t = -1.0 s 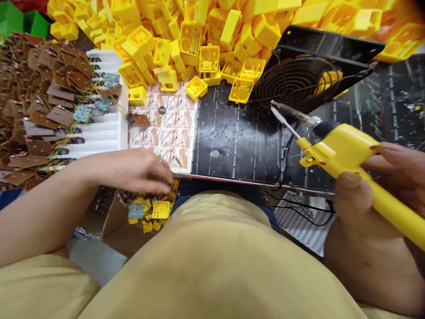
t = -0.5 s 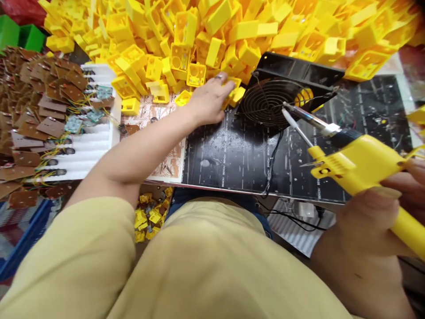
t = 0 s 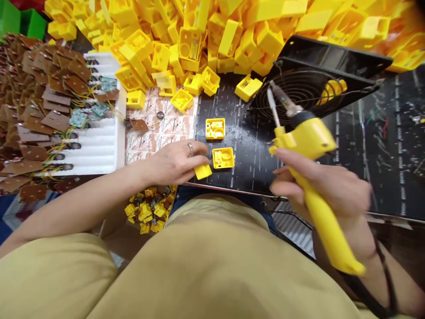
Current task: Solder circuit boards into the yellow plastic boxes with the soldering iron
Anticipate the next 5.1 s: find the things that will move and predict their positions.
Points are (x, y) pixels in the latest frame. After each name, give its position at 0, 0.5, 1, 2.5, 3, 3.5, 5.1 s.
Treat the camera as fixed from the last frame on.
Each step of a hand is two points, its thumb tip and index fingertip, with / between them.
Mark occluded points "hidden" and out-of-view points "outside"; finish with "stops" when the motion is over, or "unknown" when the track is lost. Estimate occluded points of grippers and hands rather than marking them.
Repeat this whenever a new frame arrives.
yellow soldering iron: (309, 146) (256, 137) (270, 140) (224, 123) (254, 141) (267, 173) (257, 178)
yellow plastic box: (223, 158) (234, 162) (239, 165) hidden (245, 161) stops
yellow plastic box: (203, 170) (189, 152) (215, 162) (217, 155) (226, 158) stops
yellow plastic box: (214, 128) (214, 128) (216, 129) (204, 149) (206, 158) stops
left hand: (196, 166)/(207, 164) (190, 158)/(190, 128) (228, 144)/(214, 120) (183, 144)/(190, 137) (189, 149)/(192, 151) (194, 152)/(194, 155) (192, 157)/(195, 160)
right hand: (269, 183)/(274, 157) (230, 170)/(231, 154) (233, 179)/(239, 157) (207, 162)/(206, 143) (228, 172)/(227, 163) (266, 188)/(283, 157) (254, 192)/(259, 172)

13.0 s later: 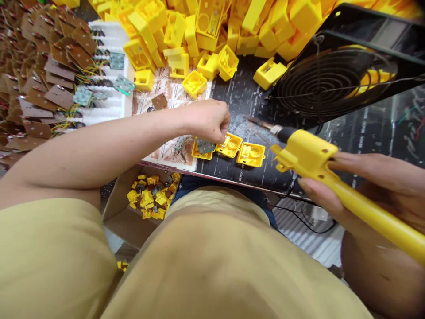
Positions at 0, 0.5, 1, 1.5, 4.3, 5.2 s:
yellow soldering iron: (280, 147) (282, 134) (282, 137) (261, 130) (309, 141) (298, 145)
yellow plastic box: (251, 154) (246, 159) (247, 158) (226, 149) (231, 149) (229, 151)
left hand: (216, 140)/(218, 141) (136, 101)/(150, 98) (154, 111)/(168, 109) (183, 121)/(193, 121) (223, 136)/(220, 143) (223, 141)/(218, 147)

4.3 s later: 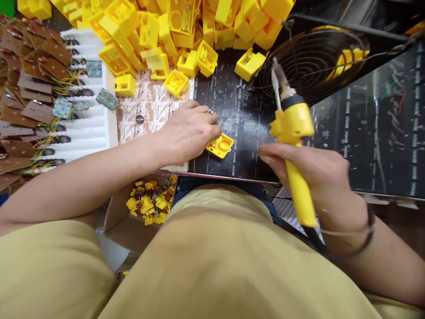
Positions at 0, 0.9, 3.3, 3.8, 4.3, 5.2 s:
yellow soldering iron: (292, 127) (282, 133) (301, 142) (331, 159) (310, 142) (258, 121)
yellow plastic box: (220, 144) (217, 147) (222, 145) (184, 201) hidden hidden
yellow plastic box: (207, 58) (207, 58) (207, 58) (207, 58) (207, 58) (233, 147)
yellow plastic box: (188, 63) (188, 63) (188, 63) (188, 63) (196, 84) (213, 130)
yellow plastic box: (177, 83) (177, 83) (177, 83) (177, 83) (177, 83) (185, 151)
left hand: (210, 133)/(209, 140) (210, 138)/(207, 144) (209, 135)/(211, 132) (178, 181)/(181, 188) (209, 78)/(207, 45) (205, 124)/(209, 115)
right hand: (260, 158)/(255, 149) (238, 167)/(250, 154) (254, 171)/(256, 168) (268, 181)/(292, 180) (256, 169)/(263, 168) (227, 156)/(230, 140)

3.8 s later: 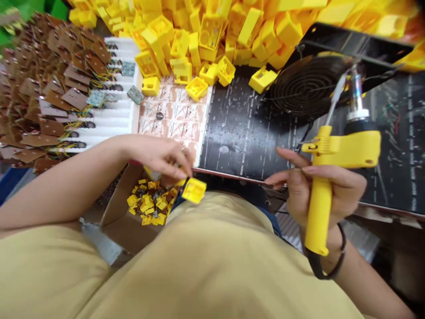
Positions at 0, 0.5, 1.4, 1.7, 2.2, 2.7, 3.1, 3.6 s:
yellow soldering iron: (339, 151) (319, 141) (271, 122) (286, 120) (264, 120) (256, 125) (261, 117) (198, 90)
yellow plastic box: (226, 71) (227, 68) (245, 145) (255, 145) (248, 148) (247, 152) (249, 151) (249, 156)
yellow plastic box: (209, 74) (215, 90) (228, 128) (231, 131) (223, 146) stops
yellow plastic box: (197, 89) (197, 89) (199, 145) (198, 142) (196, 137) (205, 135) (195, 111) (194, 118)
small green circuit board: (135, 95) (135, 95) (135, 95) (135, 95) (135, 95) (135, 95) (149, 109) (169, 130)
left hand: (192, 169)/(192, 179) (226, 86)/(227, 58) (220, 123)/(224, 117) (228, 142)/(234, 130) (197, 149)/(199, 119) (192, 134)/(200, 121) (161, 105)/(151, 116) (172, 132)/(178, 133)
right hand: (278, 174)/(303, 167) (266, 166)/(273, 163) (238, 154)/(243, 138) (250, 156)/(256, 136) (236, 162)/(234, 137) (233, 162)/(232, 139) (234, 158)/(235, 127) (197, 130)/(188, 112)

